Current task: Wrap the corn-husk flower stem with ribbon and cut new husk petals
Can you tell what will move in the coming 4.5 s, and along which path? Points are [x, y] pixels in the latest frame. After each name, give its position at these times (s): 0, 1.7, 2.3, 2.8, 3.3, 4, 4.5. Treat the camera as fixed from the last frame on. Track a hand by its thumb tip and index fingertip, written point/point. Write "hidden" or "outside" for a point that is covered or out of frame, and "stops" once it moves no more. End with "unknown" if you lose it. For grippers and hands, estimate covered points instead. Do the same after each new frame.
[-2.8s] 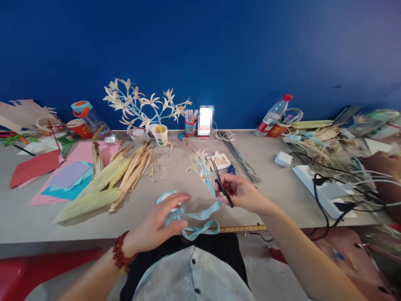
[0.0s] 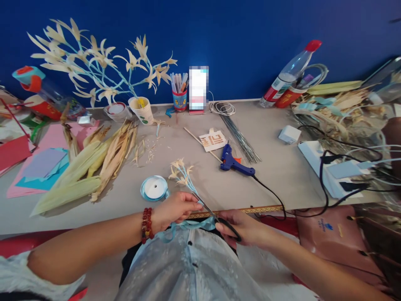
corn-husk flower sprig with blue stem: [188, 182] [185, 184] [189, 182] [189, 184] [189, 184] [188, 182] [175, 161]
black-handled scissors: [216, 218] [215, 221] [216, 221] [225, 189] [213, 182] [195, 170] [195, 170]
spool of light blue ribbon: [154, 188] [154, 188] [154, 188] [154, 188] [154, 188] [140, 174] [133, 172]
left hand: [206, 204]/[199, 208] [205, 210]/[199, 215] [208, 210]/[198, 212] [175, 179]/[174, 183] [129, 161]/[135, 153] [148, 186]/[154, 179] [179, 181]/[181, 179]
right hand: [214, 225]/[224, 232] [210, 236]/[224, 235] [210, 234]/[225, 235] [227, 197]/[238, 198] [221, 185]/[227, 185] [203, 191]/[207, 192] [183, 179]/[185, 182]

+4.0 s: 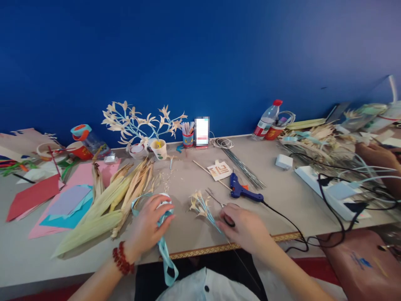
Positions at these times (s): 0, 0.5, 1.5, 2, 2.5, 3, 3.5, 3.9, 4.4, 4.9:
corn-husk flower sprig with blue stem: [206, 211] [195, 190] [183, 172] [179, 171] [177, 174] [178, 174] [177, 175] [177, 175] [175, 174] [174, 174]
spool of light blue ribbon: [162, 205] [153, 202] stops
blue hot glue gun: [241, 191] [241, 191] [239, 186] [232, 203] [224, 211] stops
left hand: [171, 215]/[175, 209] [200, 208]/[201, 207] [188, 182]/[188, 184] [184, 181]/[182, 184] [185, 184]/[181, 187] [186, 186]/[182, 188] [186, 186]/[182, 188] [186, 186]/[182, 189] [184, 185]/[180, 188] [182, 183]/[179, 186]
right hand: [220, 219]/[224, 220] [203, 205]/[205, 209] [248, 193]/[239, 184] [228, 211]/[227, 205] [222, 218]/[219, 216] [222, 218]/[222, 218] stops

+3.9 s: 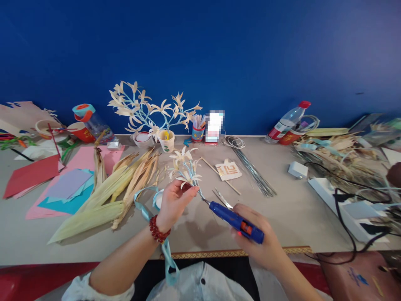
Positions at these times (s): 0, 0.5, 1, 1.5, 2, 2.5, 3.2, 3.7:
blue hot glue gun: [237, 222] [238, 224] [238, 224] [239, 225] [239, 225] [239, 225] [240, 229] [241, 238]
right hand: [234, 227]/[237, 229] [235, 227]/[238, 229] [234, 229]/[238, 229] [234, 229]/[238, 229] [234, 230]/[240, 232] [233, 229]/[238, 231] [232, 233]/[236, 233] [234, 246]/[233, 239]

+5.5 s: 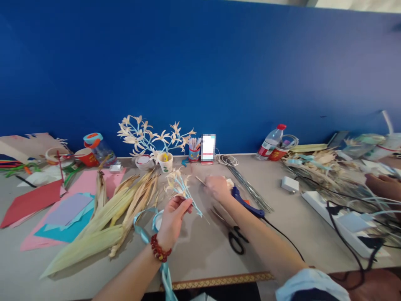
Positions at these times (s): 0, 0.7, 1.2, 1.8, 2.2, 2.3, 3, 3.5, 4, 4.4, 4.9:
corn-husk flower sprig with blue stem: [183, 188] [172, 186] [171, 191] [171, 191] [172, 191] [172, 191] [172, 190] [172, 191] [172, 192] [173, 189] [175, 189]
thin wooden stick: [206, 185] [214, 201] [213, 206] [216, 204] [216, 205] [216, 204] [216, 206] [217, 206] [217, 207] [216, 208] [221, 199]
left hand: [191, 199]/[186, 202] [183, 193]/[182, 198] [185, 195]/[183, 196] [186, 197]/[187, 197] stops
right hand: [203, 185]/[205, 178] [218, 203]/[212, 202] [213, 209]/[208, 208] [213, 207]/[208, 204] [214, 208]/[208, 205] [214, 208]/[208, 205] [214, 208]/[209, 206] [214, 209]/[209, 209] [214, 208]/[210, 211] [213, 206]/[211, 214] [214, 206]/[213, 207]

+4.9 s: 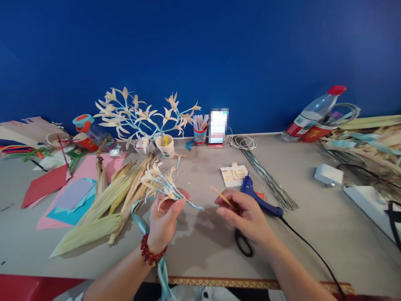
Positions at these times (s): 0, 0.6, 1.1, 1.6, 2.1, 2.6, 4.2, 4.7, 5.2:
corn-husk flower sprig with blue stem: [167, 185] [169, 191] [168, 194] [168, 201] [166, 186] [166, 184] hidden hidden hidden
thin wooden stick: [227, 201] [212, 208] [214, 210] [215, 211] [219, 199] [216, 211] [213, 217] [214, 209] [224, 210]
left hand: [184, 198]/[183, 200] [185, 204]/[185, 202] [187, 209]/[186, 206] [190, 215]/[191, 212] [189, 204]/[189, 204] [188, 202]/[186, 203] unknown
right hand: [216, 208]/[217, 206] [209, 220]/[209, 217] [209, 222]/[211, 221] [209, 225]/[215, 224] [216, 211]/[210, 205] [214, 213]/[206, 208] [215, 212]/[217, 225] [216, 203]/[220, 219] [216, 215]/[216, 220]

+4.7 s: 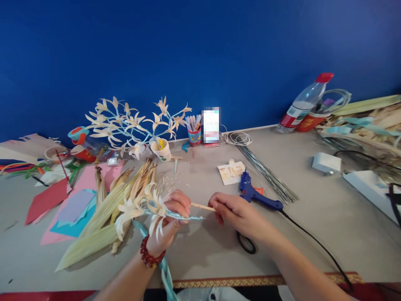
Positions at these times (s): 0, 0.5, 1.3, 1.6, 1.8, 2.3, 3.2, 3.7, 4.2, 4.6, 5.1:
thin wooden stick: [211, 209] [220, 209] [219, 212] [219, 213] [219, 212] [219, 214] [215, 214] [215, 212] [223, 202] [217, 186] hidden
right hand: [212, 203]/[218, 218] [212, 214]/[213, 219] [211, 216]/[210, 221] [211, 217]/[209, 220] [211, 217]/[209, 221] [211, 217]/[210, 222] [209, 218]/[208, 222] [208, 218]/[213, 224] [217, 204]/[213, 212] [216, 192]/[213, 187] [198, 210]/[203, 209]

